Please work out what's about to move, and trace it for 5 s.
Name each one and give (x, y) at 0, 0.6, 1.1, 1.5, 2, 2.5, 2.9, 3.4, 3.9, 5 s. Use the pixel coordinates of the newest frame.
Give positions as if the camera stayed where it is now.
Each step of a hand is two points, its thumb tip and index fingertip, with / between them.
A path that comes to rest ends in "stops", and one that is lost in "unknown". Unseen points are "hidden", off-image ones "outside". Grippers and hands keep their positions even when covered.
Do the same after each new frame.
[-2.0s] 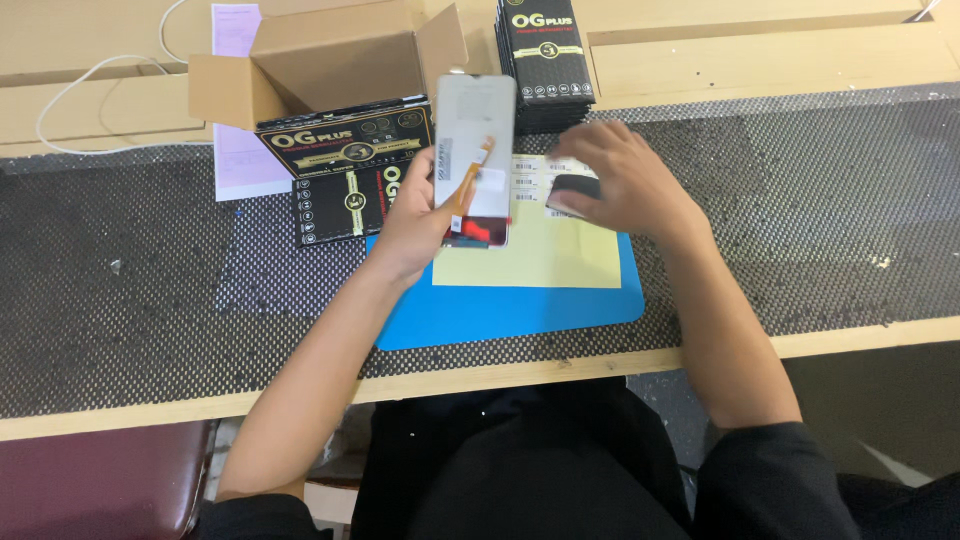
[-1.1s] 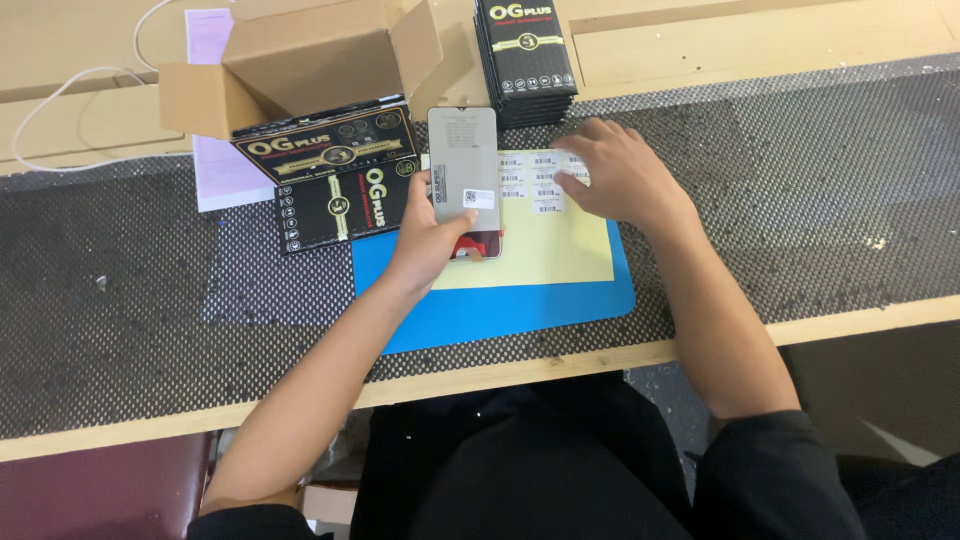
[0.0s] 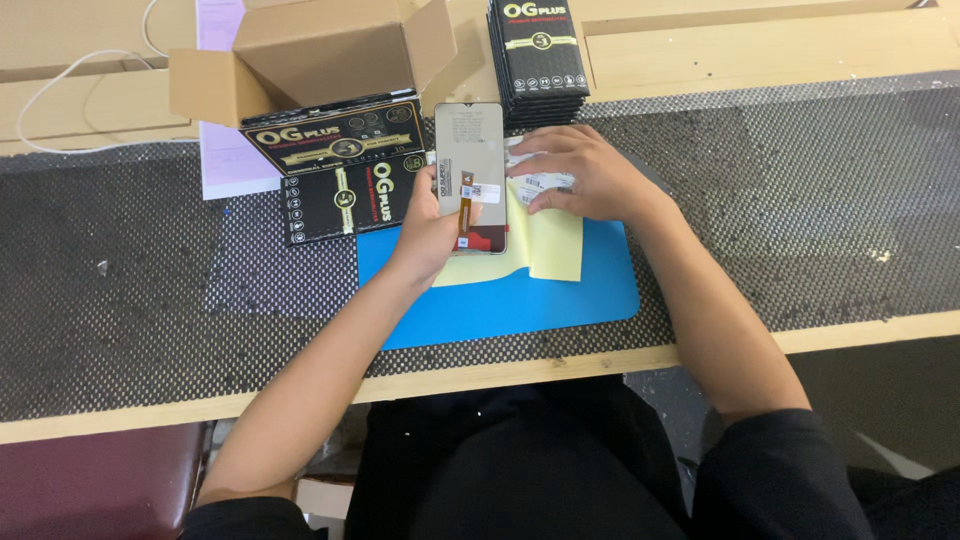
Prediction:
phone screen with silver back and orange flex cable: (471, 177) (472, 176) (471, 176) (473, 178) (463, 172) (430, 140) (419, 142) (421, 145) (431, 151) (462, 152)
yellow sheet of barcode labels: (513, 214) (524, 208) (525, 211) (526, 211) (525, 209) (548, 215) (547, 217) (551, 213) (554, 211) (562, 239)
left hand: (486, 207)/(464, 170) (483, 209)/(462, 173) (487, 214)/(463, 171) (489, 214)/(466, 171) (481, 203)/(456, 167) (445, 167)/(419, 137) (431, 160)/(407, 136) (428, 163)/(408, 142) (437, 167)/(418, 144) (468, 190)/(446, 150)
right hand: (523, 216)/(509, 176) (580, 158)/(590, 139) (526, 194)/(561, 159) (516, 195)/(549, 137) (504, 197)/(532, 150) (521, 214)/(515, 164) (464, 240)/(497, 184) (491, 219)/(496, 185) (495, 207)/(504, 192) (528, 191)/(527, 138)

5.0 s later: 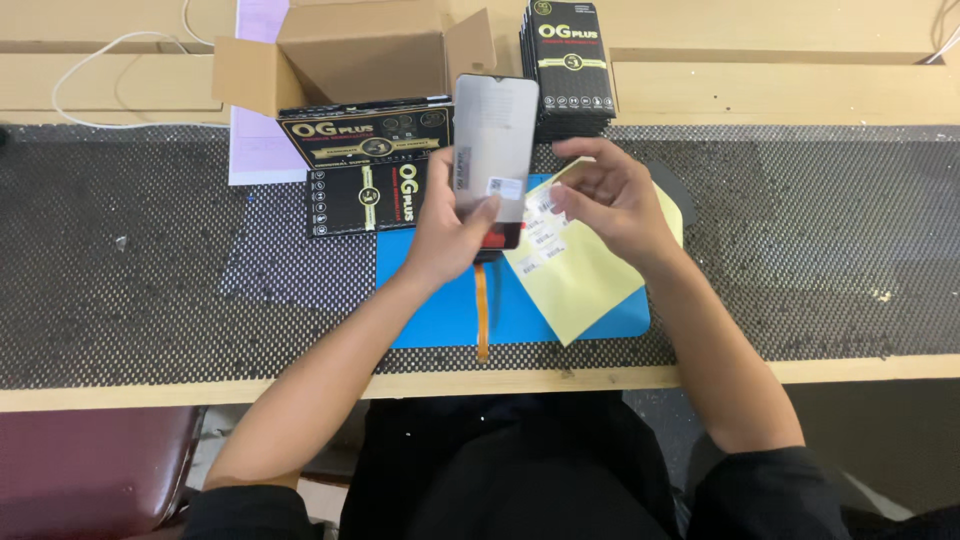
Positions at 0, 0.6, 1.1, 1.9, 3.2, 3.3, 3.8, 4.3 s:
phone screen with silver back and orange flex cable: (492, 160) (535, 178) (526, 173) (544, 193) (592, 130) (591, 131) hidden hidden
black OG Plus sleeve: (378, 197) (378, 197) (378, 197) (378, 197) (449, 205) (446, 206) (446, 206) (462, 175)
left hand: (494, 197)/(476, 157) (528, 223)/(523, 187) (526, 218)/(511, 181) (538, 238)/(525, 197) (532, 229)/(487, 128) (527, 222)/(478, 122) (524, 217)/(484, 135) (446, 165)/(453, 138)
right hand: (553, 203)/(556, 153) (538, 190)/(564, 188) (533, 199)/(561, 188) (512, 224)/(547, 171) (625, 134)/(695, 83) (621, 138)/(685, 87) (517, 211)/(519, 165) (540, 185)/(535, 149)

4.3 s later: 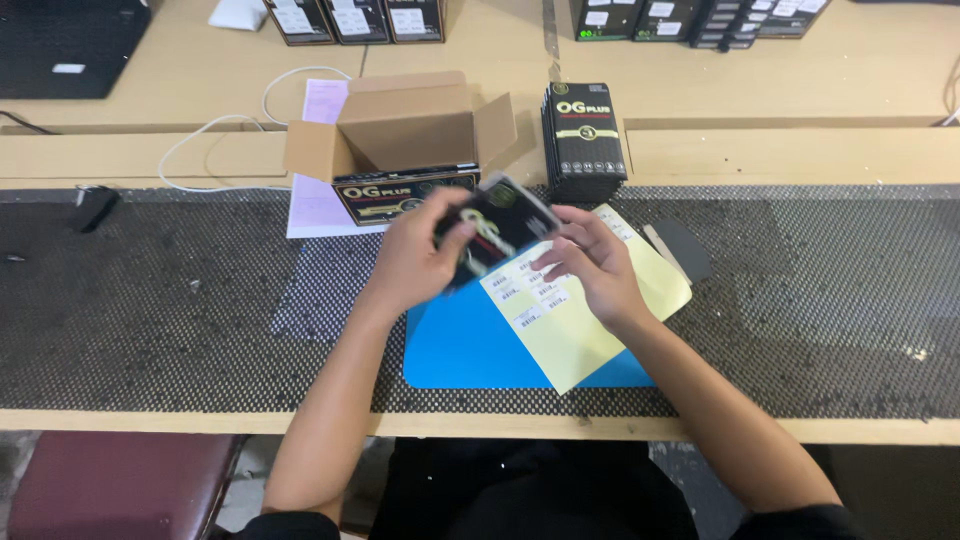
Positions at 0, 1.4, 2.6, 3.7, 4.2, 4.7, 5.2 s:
phone screen with silver back and orange flex cable: hidden hidden hidden (647, 223) (526, 199) (525, 167) (549, 173)
black OG Plus sleeve: (586, 127) (590, 170) (513, 255) (484, 256) stops
left hand: (471, 225)/(478, 203) (509, 235)/(524, 226) (545, 288)/(533, 204) (525, 283)/(532, 239) (509, 232)/(516, 211) (544, 287)/(544, 270) (528, 259)/(550, 254)
right hand: (556, 242)/(551, 211) (593, 210)/(583, 193) (593, 215)/(578, 227) (699, 167)/(683, 175) (546, 265)/(540, 246) (574, 245)/(558, 250) (574, 246)/(560, 247)

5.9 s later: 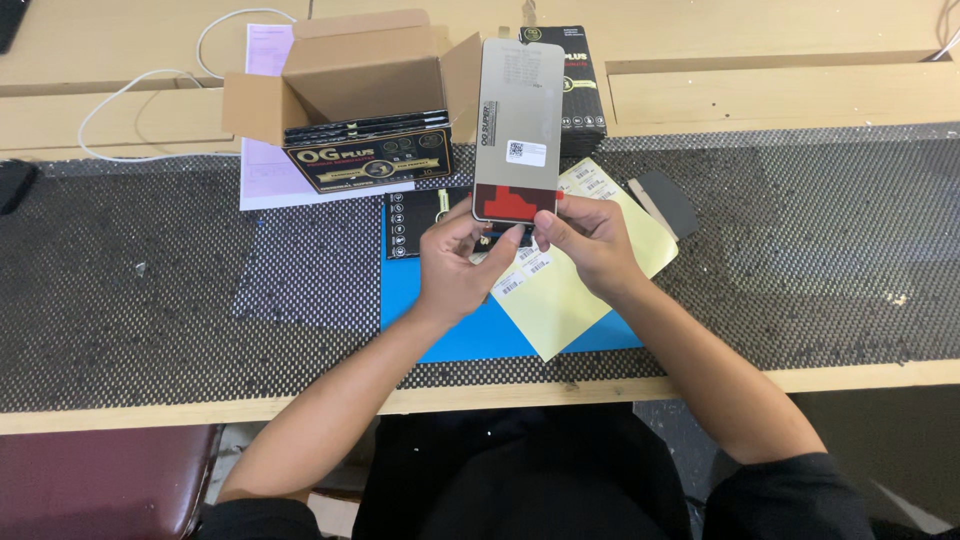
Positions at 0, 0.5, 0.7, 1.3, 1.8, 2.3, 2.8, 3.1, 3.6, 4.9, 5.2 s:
phone screen with silver back and orange flex cable: (518, 132) (522, 134) (527, 130) (516, 138) (564, 93) (615, 75) (602, 75) (584, 89) (560, 108) (483, 207) (471, 174)
left hand: (522, 229)/(522, 207) (519, 224)/(526, 203) (497, 220)/(522, 211) (523, 233)/(522, 207) (527, 235)/(543, 228) (551, 272)/(542, 213) (560, 288)/(568, 277) (557, 285)/(559, 273) (546, 268)/(551, 259) (452, 202)/(462, 195) (381, 172)/(385, 171)
right hand: (541, 216)/(528, 217) (543, 213)/(527, 209) (546, 213)/(532, 210) (537, 220)/(524, 221) (578, 189)/(564, 184) (624, 146)/(605, 146) (616, 141)/(595, 142) (602, 149)/(584, 154) (581, 172)/(567, 171) (541, 232)/(559, 240) (526, 216)/(532, 195)

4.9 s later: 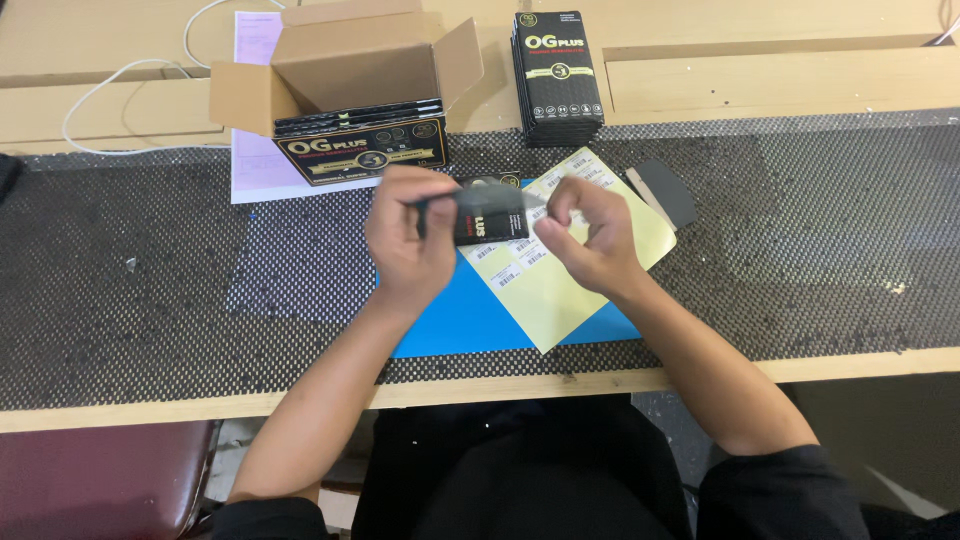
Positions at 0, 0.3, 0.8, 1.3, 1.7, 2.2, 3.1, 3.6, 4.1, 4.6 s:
phone screen with silver back and orange flex cable: (477, 198) (465, 164) (550, 154) (553, 196) (488, 147) (499, 132) (512, 134) (518, 135) (512, 133) (477, 120)
left hand: (444, 192)/(455, 186) (372, 162)/(377, 162) (507, 224)/(494, 195) (546, 264)/(537, 230) (516, 228)/(479, 186) (522, 231)/(481, 167) (528, 244)/(485, 157) (527, 242)/(491, 167) (523, 231)/(485, 159) (503, 220)/(460, 157)
right hand: (537, 223)/(555, 231) (521, 207)/(527, 186) (626, 124)/(634, 109) (574, 159)/(578, 164) (558, 259)/(554, 253) (708, 161)/(700, 168) (714, 155)/(710, 153) (699, 158)/(702, 157) (689, 163)/(685, 162) (564, 271)/(568, 269)

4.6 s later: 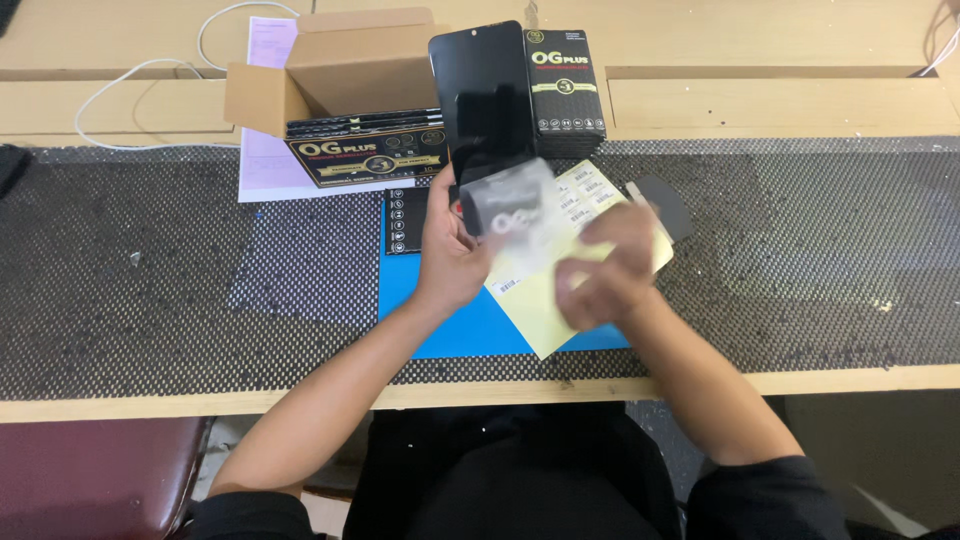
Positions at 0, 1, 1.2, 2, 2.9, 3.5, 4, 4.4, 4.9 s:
phone screen with silver back and orange flex cable: (487, 127) (562, 213) (552, 234) (537, 228) (509, 229) (531, 226) (507, 232) (514, 221) (513, 147)
left hand: (509, 225)/(469, 162) (520, 236)/(536, 210) (507, 238)/(529, 214) (466, 193)/(505, 203) (432, 176)/(450, 190) (455, 188)/(484, 212) (438, 181)/(460, 189) (457, 186)/(487, 192) (476, 194)/(490, 166)
right hand: (568, 276)/(572, 274) (660, 148)/(657, 156) (636, 161)/(630, 169) (659, 182)/(657, 188) (621, 212)/(618, 212) (647, 182)/(642, 188) (620, 219)/(617, 223) (637, 181)/(631, 189) (639, 172)/(636, 173)

